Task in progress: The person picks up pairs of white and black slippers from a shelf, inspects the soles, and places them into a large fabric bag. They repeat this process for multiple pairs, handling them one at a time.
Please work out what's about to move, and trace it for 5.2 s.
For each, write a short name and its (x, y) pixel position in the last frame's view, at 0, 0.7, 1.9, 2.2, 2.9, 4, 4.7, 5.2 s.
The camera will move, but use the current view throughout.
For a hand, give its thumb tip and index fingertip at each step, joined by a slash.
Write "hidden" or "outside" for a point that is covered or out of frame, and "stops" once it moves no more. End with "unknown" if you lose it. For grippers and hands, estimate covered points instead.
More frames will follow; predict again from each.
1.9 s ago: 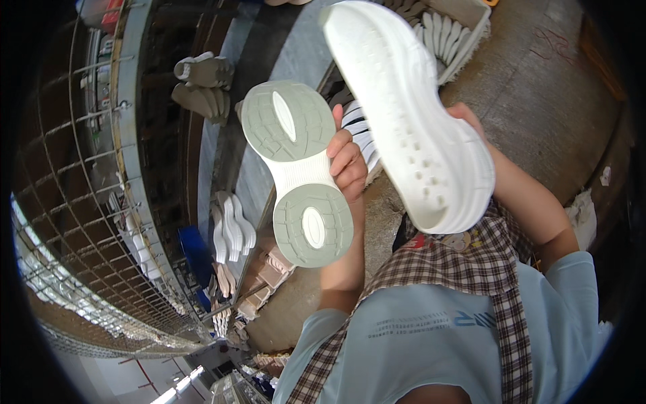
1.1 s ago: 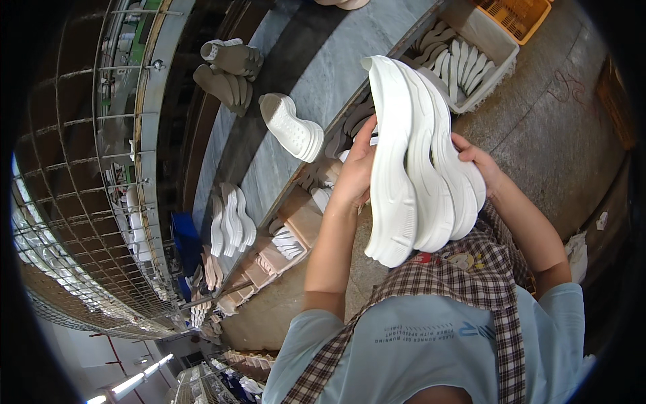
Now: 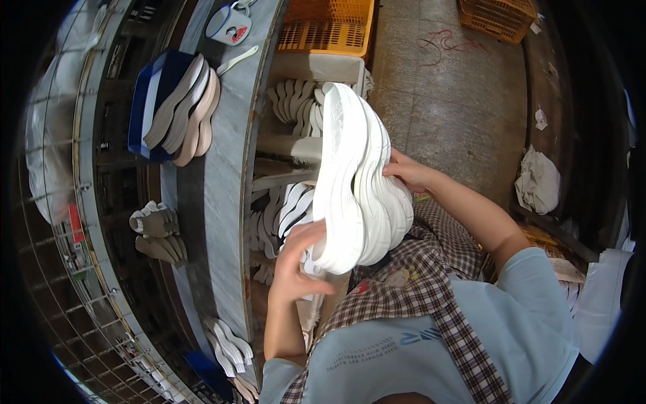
stack of white soles with grey-green treads: (371, 182) (325, 120) (270, 129) (271, 127) (271, 127) hidden hidden hidden
small stack of white soles: (338, 180) (319, 117) (253, 118) (252, 118) (252, 118) hidden hidden hidden
stack of four white soles with grey-green treads: (161, 248) (161, 248) (161, 248) (161, 248) (161, 248) (161, 248) (178, 249) (191, 278)
left hand: (332, 270)/(316, 226) (307, 113)/(299, 115) (260, 129)/(250, 115) (261, 145)/(248, 129) (279, 145)/(261, 133) (386, 201)/(383, 183) (182, 264)/(188, 260) (211, 295)/(215, 285)
right hand: (376, 171)/(372, 148) (334, 97)/(349, 97) (288, 135)/(287, 132) (300, 139)/(295, 133) (306, 146)/(297, 140) (418, 217)/(418, 212) (421, 207)/(423, 195) (264, 277)/(264, 270)

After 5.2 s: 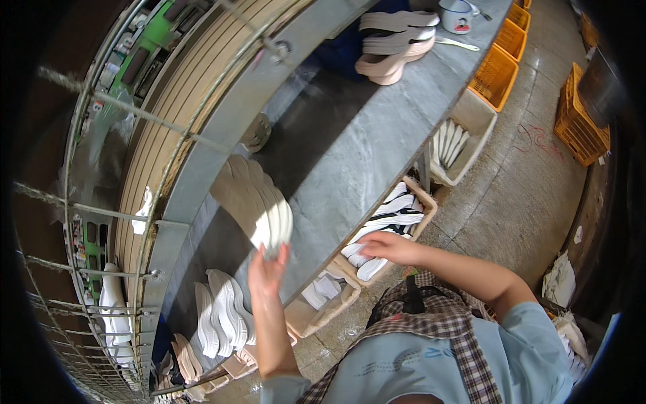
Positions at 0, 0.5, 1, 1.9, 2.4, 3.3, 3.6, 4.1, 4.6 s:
stack of four white soles with grey-green treads: (254, 205) (356, 263) (455, 257) (457, 235) (450, 231) (484, 249) (475, 247) (449, 254) (441, 252)
left hand: (259, 242)/(269, 235) (363, 319)/(344, 284) (428, 226)/(447, 223) (431, 230)/(448, 219) (412, 222)/(433, 208) (416, 236)/(435, 223) (413, 237)/(425, 222) (390, 228)/(401, 212) (359, 256)/(387, 216)
right hand: (365, 252)/(358, 245) (390, 245)/(362, 232) (486, 218)/(450, 242) (498, 246)/(477, 220) (491, 272)/(481, 213) (533, 215)/(500, 201) (528, 235)/(492, 206) (502, 245)/(471, 215) (525, 186)/(489, 183)

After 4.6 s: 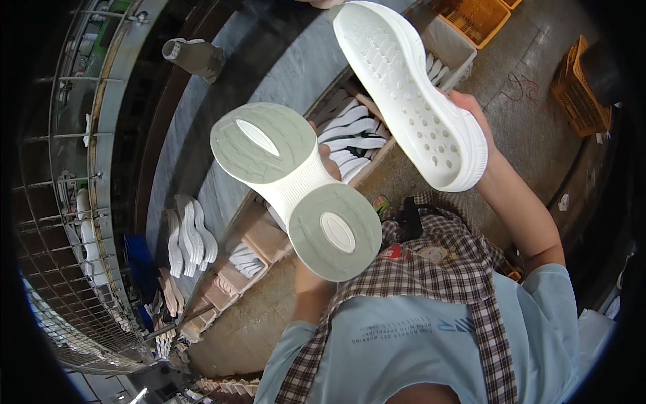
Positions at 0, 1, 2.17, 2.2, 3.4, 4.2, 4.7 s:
stack of four white soles with grey-green treads: (338, 157) (328, 174) (279, 176) (277, 176) (213, 142) stops
stack of four white soles with grey-green treads: (195, 58) (195, 58) (195, 58) (195, 58) (195, 58) (203, 68) (286, 62)
left hand: (274, 162)/(308, 127) (240, 191)/(290, 139) (202, 211)/(240, 151) (202, 205)/(240, 151) (201, 129)/(207, 122) (285, 240)/(281, 225) (306, 95)/(291, 85)
right hand: (447, 92)/(403, 88) (420, 126)/(379, 124) (357, 138)/(325, 150) (354, 138)/(322, 150) (246, 90)/(250, 83) (242, 55)/(244, 51) (367, 127)/(382, 102)

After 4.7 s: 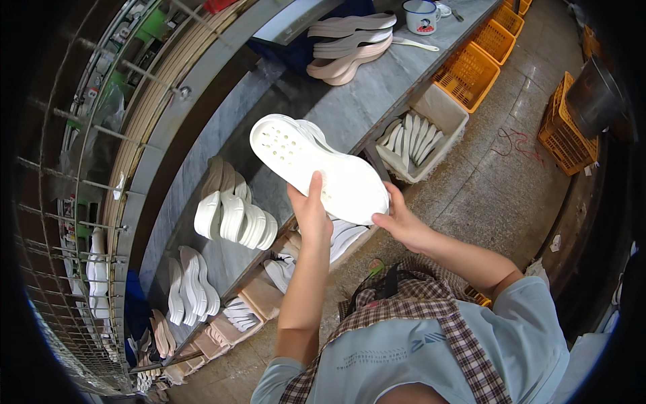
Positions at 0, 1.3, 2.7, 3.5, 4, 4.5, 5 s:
stack of four white soles with grey-green treads: (319, 170) (429, 240) (424, 228) (436, 263) (429, 262) (446, 258) (438, 221)
left hand: (318, 176)/(304, 163) (370, 187)/(387, 192) (330, 186)/(345, 173) (359, 217)/(368, 201) (343, 215)/(353, 197) (339, 218)/(353, 195) (332, 226)/(360, 196)
right hand: (371, 208)/(384, 181) (447, 190)/(408, 214) (426, 235)/(410, 182) (437, 205)/(427, 174) (441, 208)/(426, 185) (451, 231)/(427, 188) (455, 217)/(423, 183)

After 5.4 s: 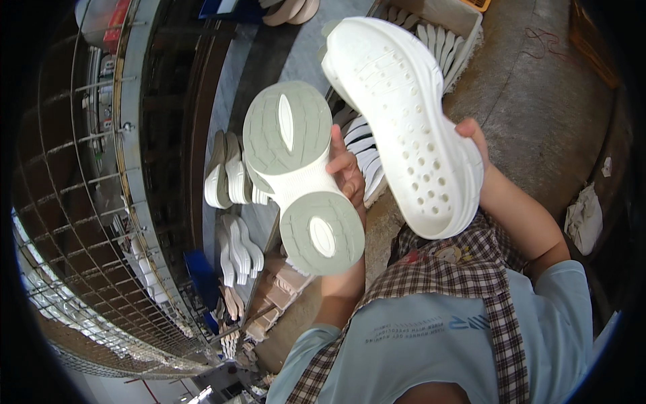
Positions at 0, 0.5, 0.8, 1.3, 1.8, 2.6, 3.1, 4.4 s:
stack of four white soles with grey-green treads: (355, 154) (355, 150) (358, 154) (360, 165) (358, 165) (279, 141) (271, 132) hidden
left hand: (295, 168)/(329, 122) (301, 175)/(314, 124) (293, 162)/(311, 124) (320, 169)/(331, 139) (314, 161)/(321, 135) (243, 131)/(248, 121) (237, 117)/(237, 117) (387, 285)/(394, 278)
right hand: (462, 124)/(404, 108) (461, 116)/(411, 105) (438, 134)/(393, 103) (434, 130)/(388, 114) (435, 125)/(389, 113) (314, 115)/(305, 102) (294, 108)/(287, 105) (320, 319)/(319, 313)

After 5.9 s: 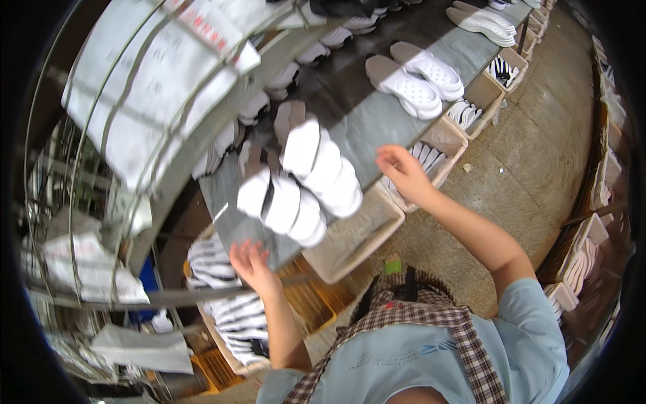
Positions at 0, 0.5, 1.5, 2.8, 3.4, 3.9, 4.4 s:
stack of white soles with black treads: (283, 79) (322, 105) (432, 196) (486, 255) (479, 230) (473, 219) (478, 214)
left hand: (250, 250)/(234, 245) (246, 287)/(234, 282) (403, 191)/(423, 182) (492, 241)/(512, 243) (491, 232)/(499, 220) (484, 228)/(489, 208) (491, 231)/(487, 201)
right hand: (381, 165)/(379, 154) (299, 94)/(308, 86) (469, 275)/(485, 228) (522, 286)/(525, 255) (526, 264)/(521, 227) (507, 287)/(524, 236) (503, 285)/(522, 235)

